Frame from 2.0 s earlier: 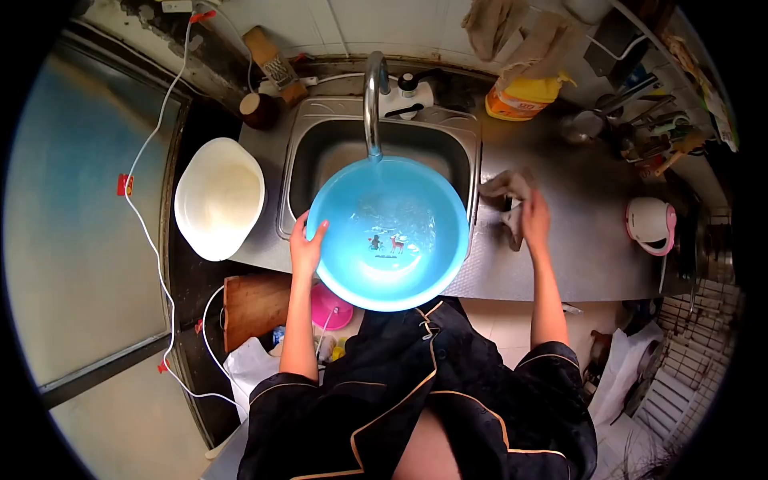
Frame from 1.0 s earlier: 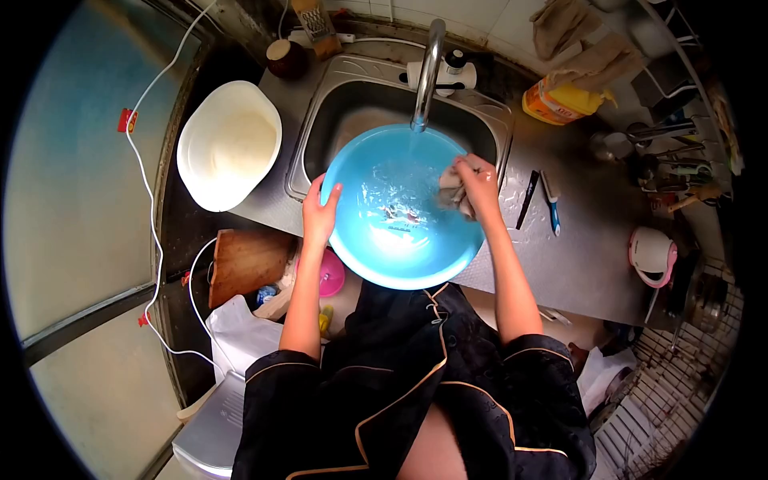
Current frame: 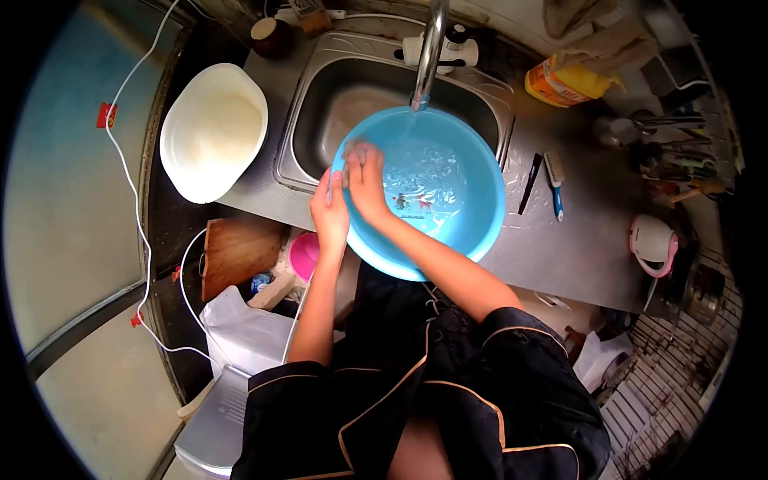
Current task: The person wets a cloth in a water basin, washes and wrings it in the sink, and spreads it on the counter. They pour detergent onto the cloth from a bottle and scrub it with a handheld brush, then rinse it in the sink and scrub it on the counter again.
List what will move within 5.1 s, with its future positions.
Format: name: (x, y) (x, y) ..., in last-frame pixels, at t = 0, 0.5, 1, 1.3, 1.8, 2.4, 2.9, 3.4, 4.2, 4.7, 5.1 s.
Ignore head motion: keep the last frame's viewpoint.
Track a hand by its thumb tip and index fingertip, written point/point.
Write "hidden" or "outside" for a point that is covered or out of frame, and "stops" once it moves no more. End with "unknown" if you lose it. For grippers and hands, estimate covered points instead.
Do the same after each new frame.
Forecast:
blue plastic basin: (418, 193) (412, 191) (422, 193) (417, 186) (413, 182) (418, 187) (416, 193) (420, 188) (413, 173) (383, 152) (371, 120)
gray-brown dishcloth: (356, 156) (468, 131) (396, 253) (351, 168) (429, 118) (365, 215) (409, 103) (460, 222) (435, 160) (402, 178) (366, 166)
left hand: (336, 174)/(336, 167) (328, 176)/(332, 169) (336, 188)/(336, 177) (337, 190)/(332, 178) (334, 188)/(331, 177) (333, 185)/(327, 173) (335, 191)/(331, 177) (338, 190)/(334, 177) (367, 210)/(342, 190) (352, 182)/(317, 156) (347, 165)/(332, 126)
right hand: (348, 158)/(353, 152) (473, 150)/(462, 135) (386, 251)/(392, 248) (348, 158)/(351, 156) (425, 130)/(424, 118) (353, 212)/(356, 211) (398, 109)/(396, 95) (456, 224)/(457, 214) (437, 143)/(443, 138) (387, 157)/(391, 165) (357, 156)/(360, 158)

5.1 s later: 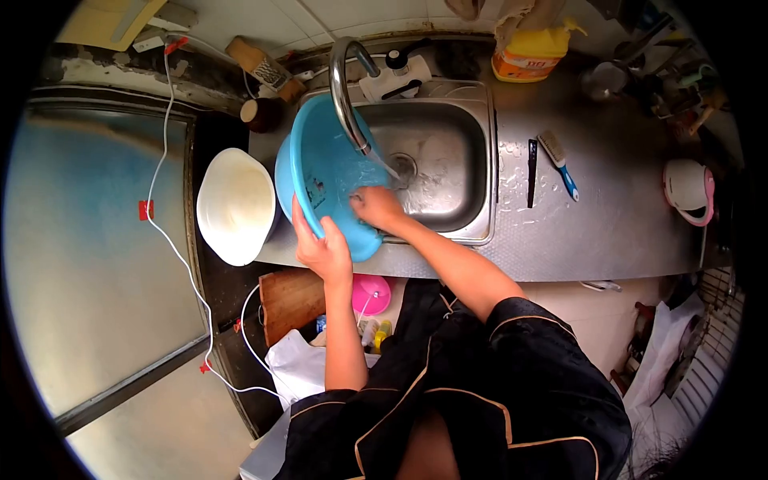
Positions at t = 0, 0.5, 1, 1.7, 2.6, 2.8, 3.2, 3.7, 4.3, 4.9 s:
blue plastic basin: (326, 178) (266, 178) (316, 187) (349, 177) (267, 181) (234, 183) (248, 194) (364, 247) (620, 225) (623, 223)
gray-brown dishcloth: (362, 206) (423, 187) (434, 176) (452, 175) (425, 187) (422, 189) (408, 207) (466, 270) (598, 307) (487, 223)
left hand: (320, 219)/(296, 194) (263, 242)/(232, 228) (275, 241)/(249, 230) (302, 231)/(278, 215) (253, 246)/(220, 226) (243, 257)/(214, 234) (223, 263)/(189, 246) (286, 273)/(282, 269) (382, 168)/(398, 170) (424, 185)/(445, 201)
right hand: (351, 201)/(357, 201) (409, 186)/(420, 172) (422, 169)/(438, 162) (446, 155)/(448, 163) (411, 192)/(422, 180) (410, 195)/(422, 178) (391, 219)/(400, 199) (441, 235)/(439, 248) (624, 286)/(616, 289) (506, 216)/(507, 204)

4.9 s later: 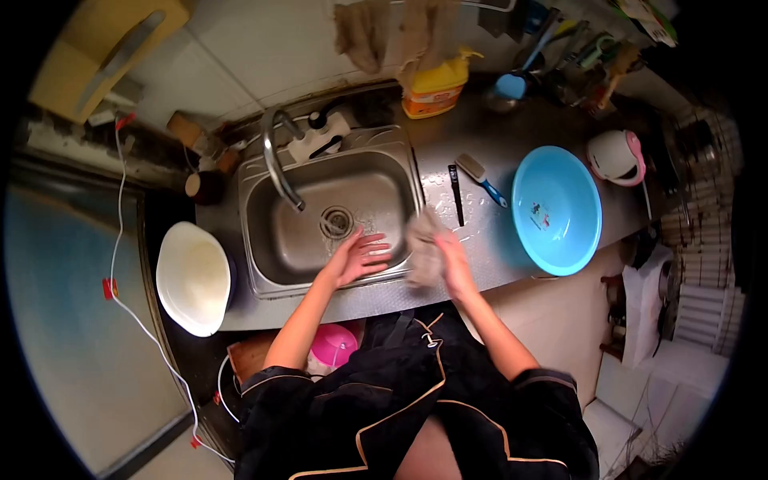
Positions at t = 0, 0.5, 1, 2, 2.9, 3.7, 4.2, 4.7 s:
blue plastic basin: (556, 210) (556, 210) (556, 210) (555, 210) (585, 206) stops
gray-brown dishcloth: (424, 248) (335, 236) (330, 229) (333, 229) (335, 235) (342, 230) (334, 231) (379, 223)
blue and white scrub brush: (481, 179) (481, 179) (481, 179) (481, 179) (468, 169) (506, 173) stops
thin black comb: (456, 194) (456, 194) (456, 194) (456, 194) (460, 187) (505, 185) stops
left hand: (359, 229)/(382, 239) (304, 230)/(311, 225) (284, 229)/(286, 220) (315, 220)/(317, 209) (327, 222)/(325, 217) (327, 209)/(331, 210) (302, 223)/(321, 212) (346, 204)/(372, 196)
right hand: (438, 238)/(438, 227) (335, 214)/(335, 220) (334, 205)/(331, 203) (511, 223)/(517, 207) (466, 198)/(486, 177) (384, 151)/(377, 126) (325, 145)/(328, 121) (388, 198)/(385, 206)

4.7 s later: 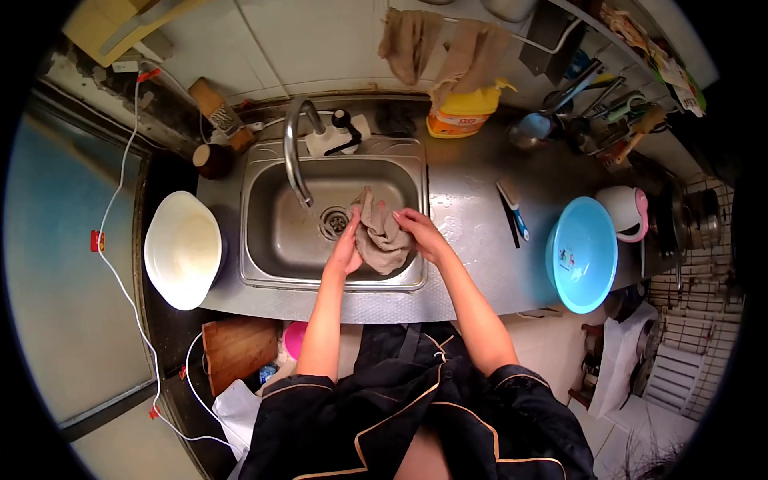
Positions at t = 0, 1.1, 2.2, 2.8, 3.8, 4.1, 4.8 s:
gray-brown dishcloth: (382, 234) (373, 232) (463, 262) (448, 224) (453, 238) stops
yellow detergent pump bottle: (463, 112) (463, 112) (463, 112) (463, 112) (461, 136) (460, 164) (474, 179)
left hand: (353, 209)/(380, 206) (369, 211)/(386, 203) (437, 250)/(426, 257) (464, 275)/(467, 239) (472, 241)/(464, 213) (465, 143)/(445, 135) (482, 157)/(467, 164)
right hand: (396, 211)/(391, 218) (401, 229)/(401, 206) (518, 237)/(517, 235) (486, 254)/(496, 246) (487, 133)/(486, 121) (487, 174)/(488, 162) (493, 155)/(488, 163)

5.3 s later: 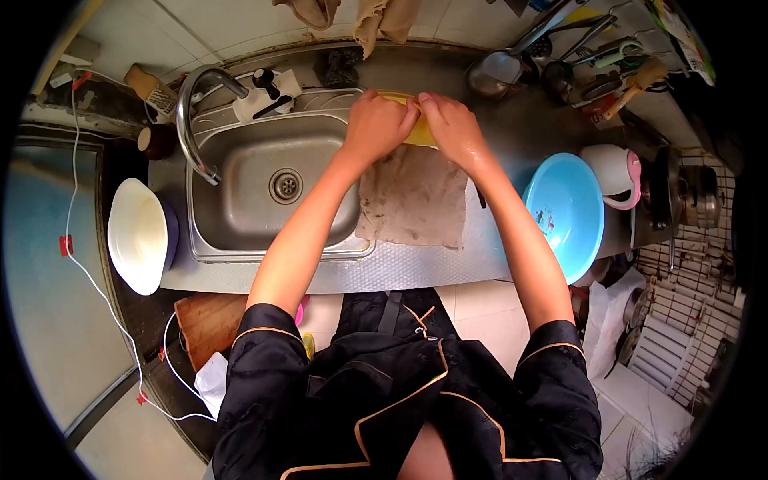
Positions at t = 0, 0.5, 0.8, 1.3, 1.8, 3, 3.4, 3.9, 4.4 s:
blue and white scrub brush: (478, 162) (478, 162) (478, 162) (478, 162) (478, 162) (477, 157) (476, 161) (486, 179) (431, 209)
yellow detergent pump bottle: (414, 124) (419, 128) (415, 128) (398, 124) (394, 117) (417, 80) stops
left hand: (416, 106)/(398, 120) (423, 103)/(400, 115) (419, 103)/(395, 114) (408, 95)/(381, 106) (406, 91)/(378, 101) (464, 146)/(452, 128) (468, 267)/(467, 240) (454, 281)/(456, 255) (455, 283)/(444, 257)
right hand: (425, 98)/(424, 105) (432, 86)/(426, 94) (431, 83)/(423, 89) (421, 75)/(417, 85) (438, 76)/(416, 91) (494, 185)/(498, 173) (484, 181)/(498, 176) (494, 199)/(494, 201) (445, 213)/(456, 214)

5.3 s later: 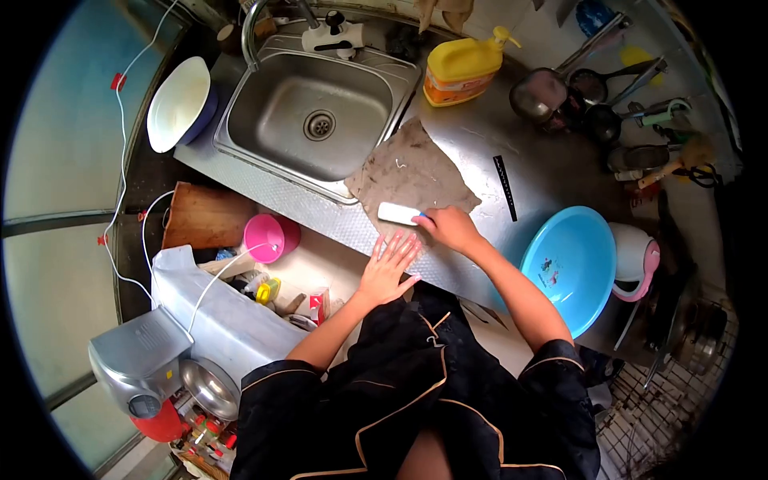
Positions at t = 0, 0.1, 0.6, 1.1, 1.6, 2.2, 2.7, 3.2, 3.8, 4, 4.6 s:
gray-brown dishcloth: (410, 184) (410, 184) (410, 184) (410, 184) (410, 184) (410, 184) (410, 184) (413, 188) (297, 154) (269, 130) (314, 133)
blue and white scrub brush: (408, 216) (415, 197) (424, 165) (435, 161) (444, 205) (442, 226) (480, 203) (482, 193) (317, 111) (324, 95) (363, 145)
left hand: (419, 277)/(420, 241) (420, 278)/(419, 243) (420, 278)/(419, 243) (409, 233)/(377, 189) (389, 192)/(377, 155) (408, 190)/(416, 166) (399, 197)/(405, 177) (253, 293)/(252, 294) (235, 260)/(236, 262) (228, 259)/(230, 261) (284, 99)/(288, 98)
right hand: (417, 219)/(429, 221) (425, 197)/(435, 205) (438, 158)/(448, 177) (434, 170)/(446, 183) (446, 214)/(451, 225) (450, 234)/(454, 244) (467, 214)/(476, 221) (456, 204)/(462, 210) (280, 135)/(294, 131) (276, 117)/(290, 110) (351, 135)/(356, 146)

